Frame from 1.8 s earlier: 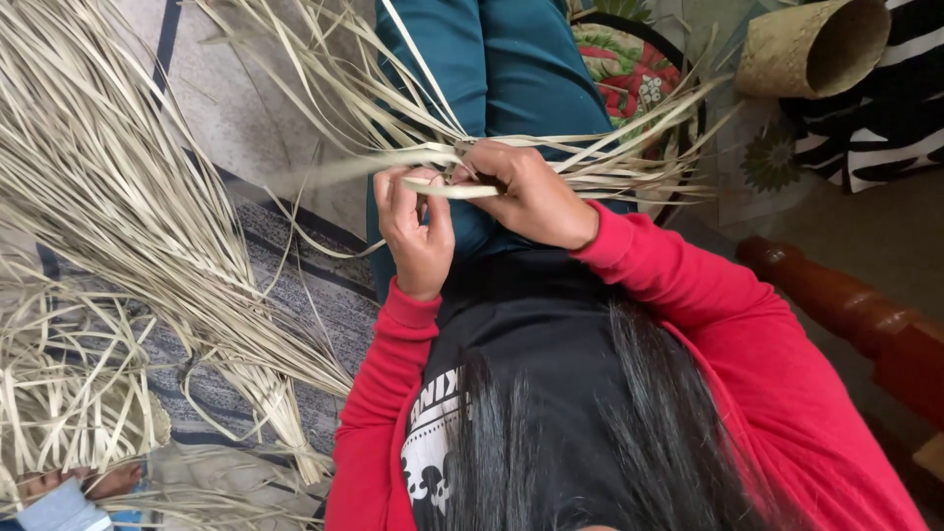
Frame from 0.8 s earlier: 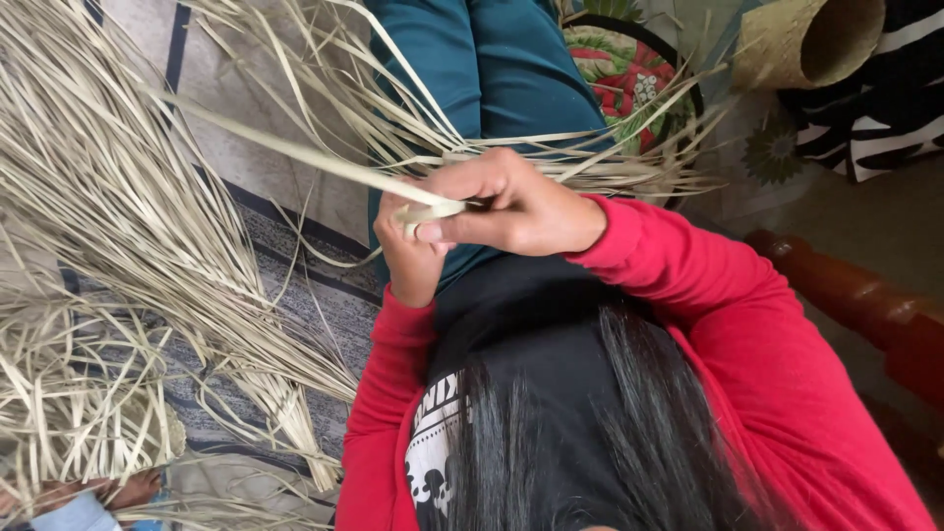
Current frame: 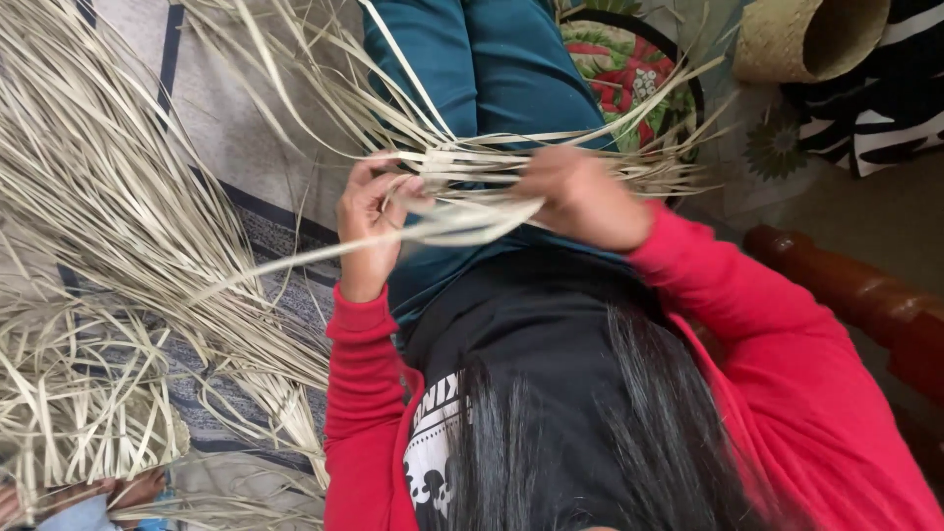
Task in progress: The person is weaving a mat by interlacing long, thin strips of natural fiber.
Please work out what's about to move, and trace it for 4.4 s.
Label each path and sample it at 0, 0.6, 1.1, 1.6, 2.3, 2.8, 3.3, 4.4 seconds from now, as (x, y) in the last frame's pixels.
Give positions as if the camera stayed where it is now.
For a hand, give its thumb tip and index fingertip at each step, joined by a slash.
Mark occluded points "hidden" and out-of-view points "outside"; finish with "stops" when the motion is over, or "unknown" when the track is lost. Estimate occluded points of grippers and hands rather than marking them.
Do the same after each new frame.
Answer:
partly woven bundle of fiber strips: (440, 167) (441, 158) (443, 165) (442, 161) (436, 161) (433, 173) (442, 186) (406, 200)
left hand: (418, 178)/(426, 189) (420, 187)/(423, 187) (420, 171)/(422, 183) (270, 183)/(281, 180) (415, 185)/(404, 183) (433, 182)/(411, 164) (429, 180)/(429, 171) (357, 88)/(298, 40)
right hand: (518, 208)/(516, 198) (639, 292)/(594, 282) (456, 214)/(464, 106) (461, 204)/(470, 103) (481, 201)/(467, 125) (478, 205)/(451, 143) (482, 209)/(457, 144) (455, 201)/(416, 159)

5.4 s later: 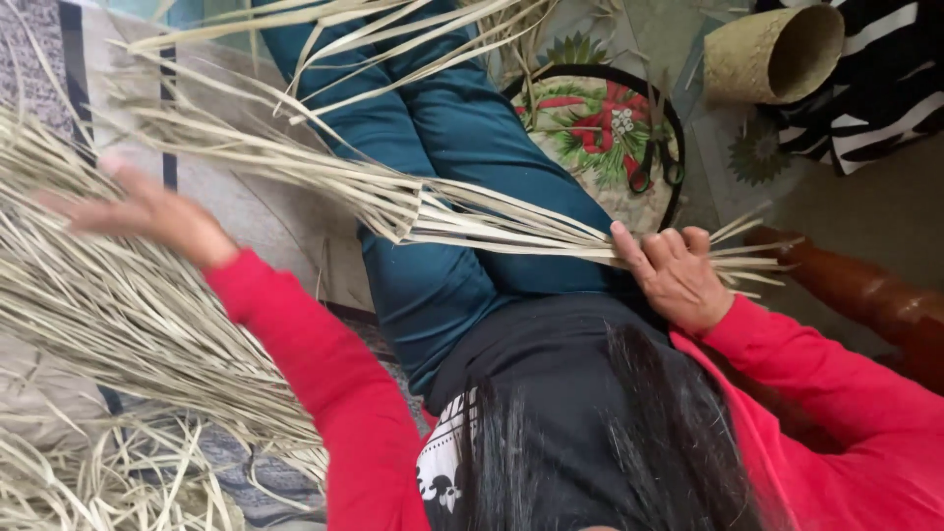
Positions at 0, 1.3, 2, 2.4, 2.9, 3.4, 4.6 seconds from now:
partly woven bundle of fiber strips: (413, 209) (423, 218) (427, 228) stops
single long fiber strip: hidden hidden (437, 25) (460, 44) (471, 50) (486, 156) (525, 106)
left hand: (98, 168)/(30, 199) (497, 247)/(476, 198) (355, 106)/(332, 66) (348, 109)/(340, 93) (371, 155)/(373, 148) (450, 186)/(419, 177) (424, 263)/(418, 263)
right hand: (642, 255)/(615, 221) (314, 124)/(327, 118) (401, 90)/(392, 77) (380, 124)/(369, 96) (414, 144)/(421, 141) (505, 194)/(477, 156) (450, 196)/(462, 203)

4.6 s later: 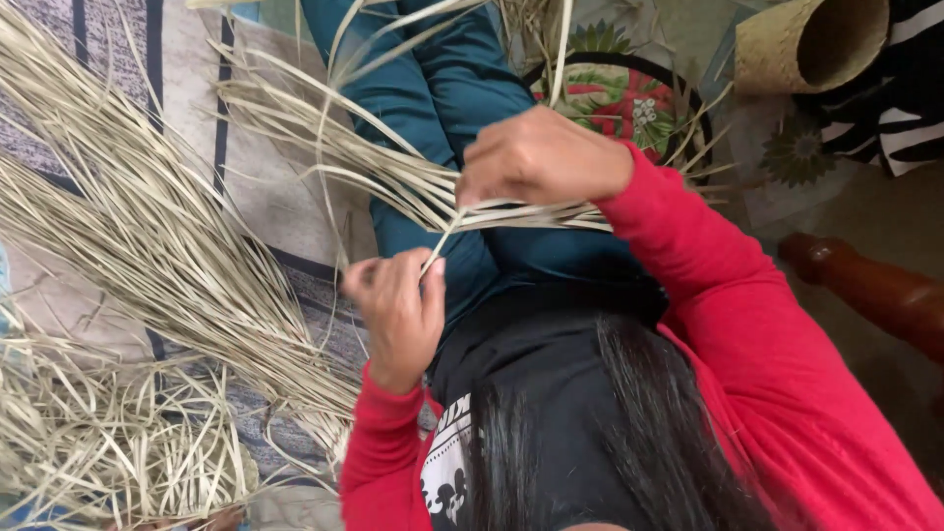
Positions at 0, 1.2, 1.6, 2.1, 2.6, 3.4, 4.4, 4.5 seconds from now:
single long fiber strip: (555, 100) (523, 121) (519, 122) (520, 121) (465, 125) (479, 130) stops
left hand: (442, 258)/(436, 257) (424, 220)/(413, 214) (449, 230)/(431, 222) (456, 217)/(453, 223) (443, 214)/(446, 216) (450, 212)/(452, 212) (468, 209)/(462, 227) (471, 227)/(455, 231)
right hand: (468, 194)/(481, 201) (464, 202)/(468, 194) (458, 206)/(464, 194) (455, 206)/(469, 191) (451, 228)/(473, 223) (465, 202)/(480, 204) (463, 218)/(488, 230) (454, 235)/(483, 248)

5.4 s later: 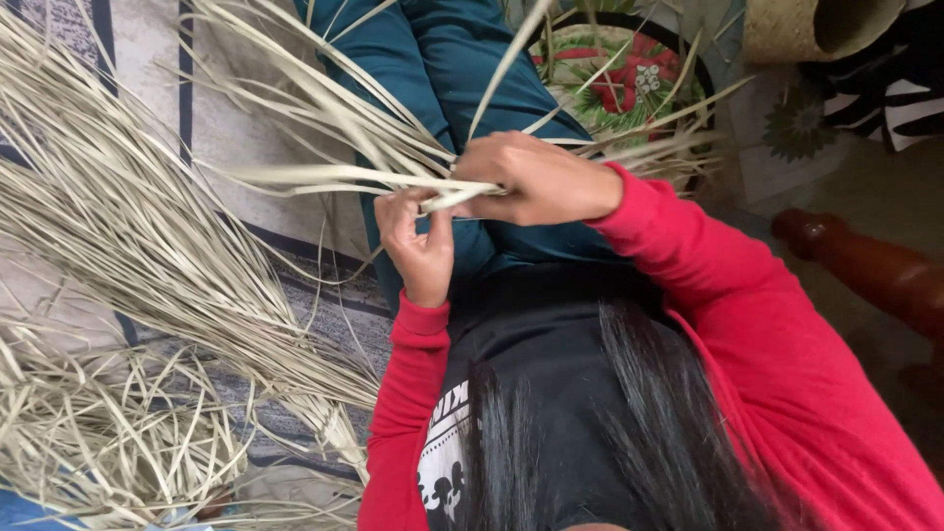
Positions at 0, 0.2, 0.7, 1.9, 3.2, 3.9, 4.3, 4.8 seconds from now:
partly woven bundle of fiber strips: (451, 180) (459, 178) (472, 185) (473, 164) (474, 167) (496, 166) (479, 165) (468, 158)
single long fiber strip: (484, 103) (511, 105) (502, 74) (528, 50) (527, 54) (545, 68) (530, 61) (527, 50)
left hand: (447, 191)/(441, 196) (449, 188)/(450, 186) (448, 188)/(460, 194) (468, 182)/(458, 188) (461, 171)/(442, 192) (469, 188)/(430, 174) (489, 177)/(483, 177) (478, 178)/(464, 182)
right hand: (463, 204)/(477, 206) (486, 203)/(497, 205) (477, 190)/(481, 168) (472, 185)/(445, 147) (509, 188)/(510, 171) (516, 177)/(519, 176) (476, 157)/(457, 118) (455, 131)/(464, 147)

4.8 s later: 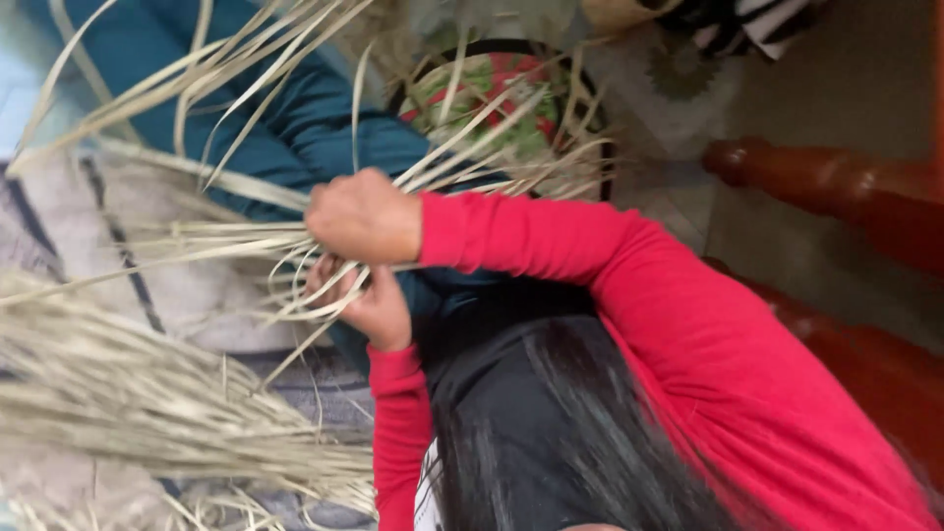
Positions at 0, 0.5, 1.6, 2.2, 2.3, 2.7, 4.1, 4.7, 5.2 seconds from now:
partly woven bundle of fiber strips: (351, 236) (354, 232) (332, 265) (352, 250) (352, 249) (349, 246) (349, 258) (345, 264) (363, 262)
single long fiber strip: (356, 125) (345, 132) (309, 178) (334, 166) (336, 167) (338, 168) (294, 188) (290, 192) hidden
left hand: (370, 247)/(359, 256) (363, 252)/(363, 251) (360, 251)/(351, 249) (351, 241)/(345, 248) (352, 243)/(347, 250) (363, 237)/(351, 236) (352, 246)/(358, 252) (356, 241)/(343, 250) (263, 265)/(262, 279)
right hand: (327, 220)/(342, 229) (339, 231)/(345, 232) (377, 266)/(294, 173) (350, 243)/(368, 231) (351, 243)/(357, 230) (341, 237)/(361, 240) (356, 250)/(347, 248) (375, 291)/(324, 207) (483, 234)/(455, 190)

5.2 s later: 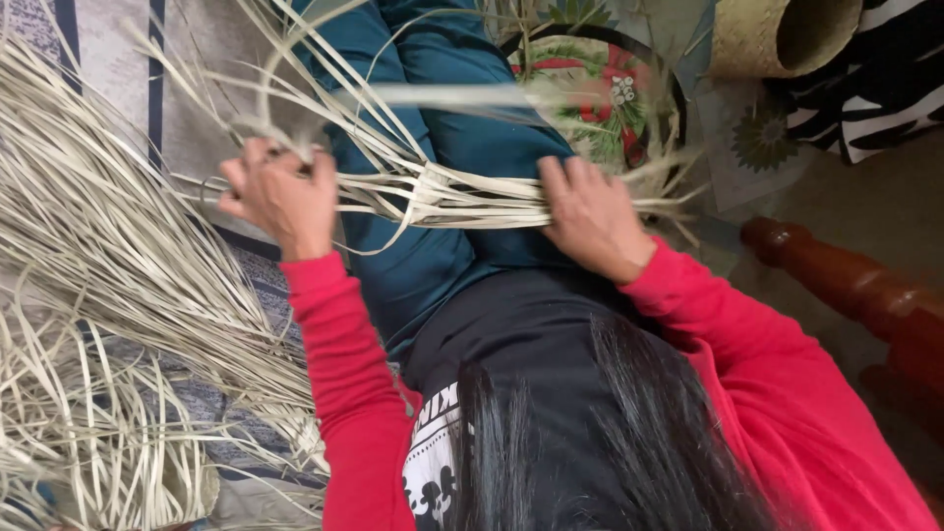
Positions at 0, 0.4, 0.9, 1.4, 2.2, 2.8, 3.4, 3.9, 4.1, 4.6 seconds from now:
partly woven bundle of fiber strips: (425, 195) (427, 193) (398, 207) (383, 204) (394, 197) (395, 198) (398, 197) (401, 196) (397, 195) (415, 192)
left hand: (320, 151)/(310, 165) (191, 161)/(216, 160) (405, 192)/(392, 179) (356, 228)/(354, 235) (394, 215)/(387, 226) (386, 216)/(386, 231) (383, 227)/(397, 224) (403, 221)/(402, 218) (413, 218)/(404, 221) (401, 225)/(397, 225)
right hand: (550, 220)/(548, 167) (582, 190)/(584, 108) (253, 165)/(204, 134) (391, 215)/(385, 210) (400, 207)/(400, 206) (395, 212)/(388, 209) (392, 224)/(398, 221) (385, 210)/(389, 215) (324, 234)/(328, 239) (437, 231)/(384, 103)

